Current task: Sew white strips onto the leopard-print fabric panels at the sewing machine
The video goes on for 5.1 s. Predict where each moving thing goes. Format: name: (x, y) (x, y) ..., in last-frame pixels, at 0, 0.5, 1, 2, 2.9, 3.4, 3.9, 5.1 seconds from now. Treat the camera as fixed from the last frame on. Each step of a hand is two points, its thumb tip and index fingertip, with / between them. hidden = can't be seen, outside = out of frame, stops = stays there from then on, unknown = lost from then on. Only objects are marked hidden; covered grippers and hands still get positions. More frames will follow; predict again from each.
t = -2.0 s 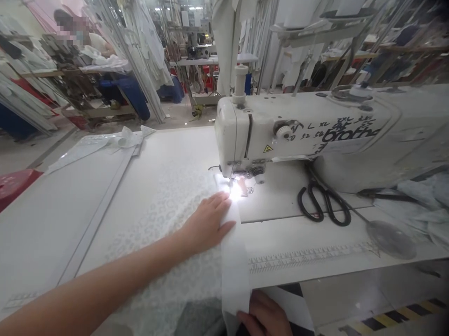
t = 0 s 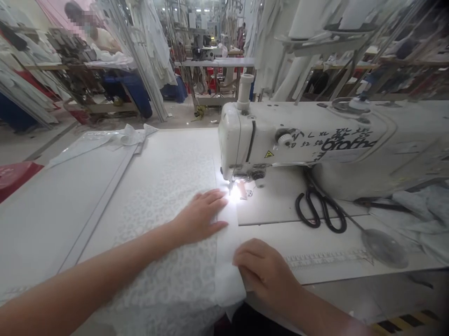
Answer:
leopard-print fabric panel: (172, 247) (171, 226) (163, 237) (162, 243) (162, 243) (162, 243) (168, 235) (175, 242)
white fabric strip: (229, 243) (227, 231) (230, 237) (235, 250) (235, 250) (235, 250) (236, 242) (239, 265)
left hand: (226, 222)/(231, 203) (223, 187)/(221, 181) (224, 315)/(245, 301) (221, 234)/(224, 223) (227, 181)/(226, 185) (222, 184)/(221, 186) (215, 330)/(236, 323) outside
right hand: (242, 261)/(235, 273) (239, 216)/(228, 219) (251, 310)/(239, 293) (258, 246)/(253, 234) (239, 175)/(239, 184) (250, 246)/(246, 242) (240, 316)/(233, 300) outside

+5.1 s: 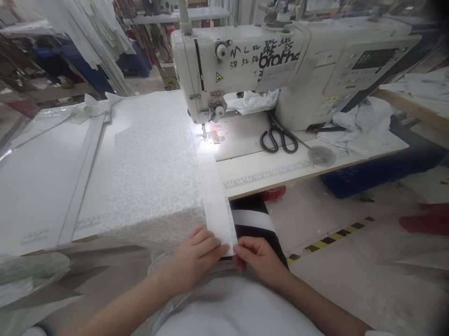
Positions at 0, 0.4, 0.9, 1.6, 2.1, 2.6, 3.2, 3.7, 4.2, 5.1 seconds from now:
leopard-print fabric panel: (156, 173) (158, 174) (149, 175) (146, 151) (150, 131) (148, 119) (148, 114) (147, 113) (148, 166) (153, 183)
white fabric strip: (211, 182) (212, 182) (208, 179) (202, 154) (196, 135) (189, 120) (184, 111) (184, 110) (163, 125) (147, 144)
left hand: (219, 252)/(230, 249) (220, 253)/(231, 249) (208, 210)/(214, 202) (197, 168)/(200, 152) (197, 172)/(205, 161) (196, 159)/(204, 150) (195, 152)/(203, 142) (196, 150)/(200, 142) (148, 173)/(130, 180) (201, 158)/(205, 147)
right hand: (233, 246)/(238, 263) (239, 244)/(240, 256) (235, 246)/(229, 253) (219, 193)/(213, 201) (210, 163)/(208, 171) (208, 149)/(204, 151) (209, 148)/(202, 143) (210, 146)/(203, 142) (217, 143)/(212, 137) (212, 153)/(205, 148)

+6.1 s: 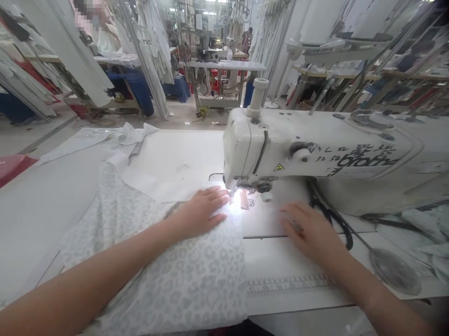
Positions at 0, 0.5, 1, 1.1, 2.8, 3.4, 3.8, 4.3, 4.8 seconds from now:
leopard-print fabric panel: (158, 257) (162, 248) (108, 295) (104, 299) (100, 334) (116, 284) (109, 304) outside outside
white fabric strip: (163, 190) (158, 189) (129, 226) (126, 234) (151, 273) (142, 238) (137, 246) (141, 267) (142, 326)
black scissors: (324, 211) (318, 213) outside outside outside (304, 259) (327, 225) stops
left hand: (224, 216)/(232, 202) (222, 184)/(225, 179) (230, 267)/(223, 262) (231, 291)/(225, 286) outside (224, 241)/(223, 224) (215, 257)/(225, 249) (247, 326)/(250, 313) unknown
right hand: (283, 218)/(279, 214) (318, 227)/(327, 223) outside outside outside (308, 285)/(320, 275) outside (271, 335)/(267, 322) outside

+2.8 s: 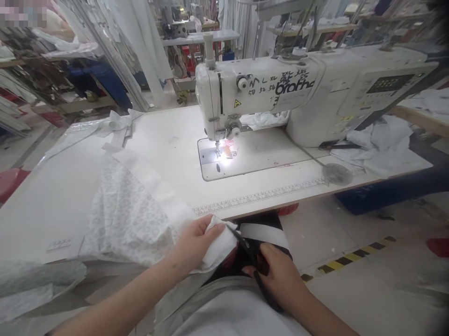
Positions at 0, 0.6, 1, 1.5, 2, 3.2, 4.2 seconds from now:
leopard-print fabric panel: (140, 219) (141, 211) (141, 213) (134, 208) (136, 224) (126, 217) (144, 248)
white fabric strip: (163, 191) (151, 183) (149, 181) (154, 175) (162, 189) (161, 188) (161, 212)
black scissors: (251, 254) (272, 179) (284, 152) stops
left hand: (226, 224)/(226, 227) (213, 178)/(211, 169) (208, 187)/(214, 182) (227, 202)/(228, 195) (252, 259)/(247, 258) (226, 214)/(224, 211) (188, 270)/(178, 271)
right hand: (249, 266)/(260, 267) (273, 191)/(282, 185) (226, 235)/(208, 222) (236, 192)/(236, 191) (227, 249)/(238, 237) (228, 227)/(230, 236) (274, 208)/(268, 210)

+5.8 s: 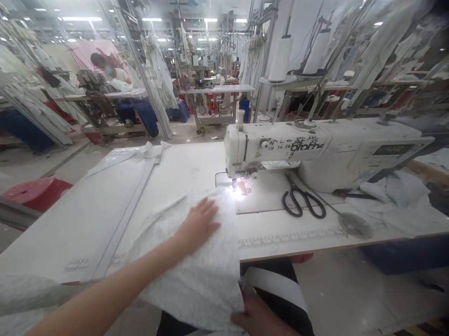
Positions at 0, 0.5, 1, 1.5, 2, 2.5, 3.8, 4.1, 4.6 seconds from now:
leopard-print fabric panel with badge: (193, 261) (203, 257) (200, 234) (200, 234) (197, 245) (195, 237) (190, 242) (192, 237) (195, 232)
white fabric strip: hidden hidden (261, 292) (242, 254) (241, 246) (237, 243) (236, 243) (237, 236) (238, 236)
left hand: (217, 225)/(219, 210) (232, 223)/(232, 204) unknown
right hand: (238, 320)/(228, 314) (255, 289)/(244, 272) (260, 294)/(263, 300) (245, 290)/(240, 289) (238, 287)/(236, 297) (237, 291)/(232, 302) (238, 281)/(235, 294) (238, 273)/(236, 285) unknown

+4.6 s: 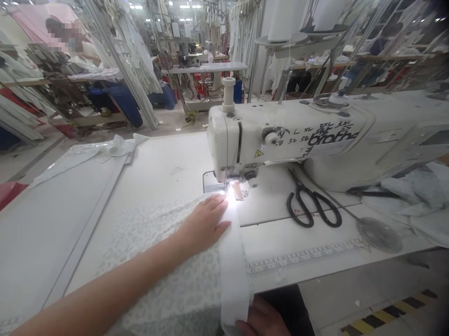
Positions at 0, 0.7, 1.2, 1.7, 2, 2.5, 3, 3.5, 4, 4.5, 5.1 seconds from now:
leopard-print fabric panel with badge: (172, 271) (170, 266) (175, 260) (177, 262) (170, 276) (161, 260) (168, 239) (171, 227) (181, 238) (182, 240) (181, 236)
white fabric strip: (233, 263) (233, 268) (239, 271) (240, 271) (239, 283) (231, 261) (228, 237) (228, 228) (239, 258) (242, 261) (241, 257)
left hand: (229, 222)/(232, 206) (227, 210)/(225, 192) (212, 234)/(210, 211) (213, 236)/(212, 211) (227, 265)/(229, 239) (225, 255)/(225, 227) (219, 207)/(219, 189) (223, 287)/(239, 248) outside outside outside

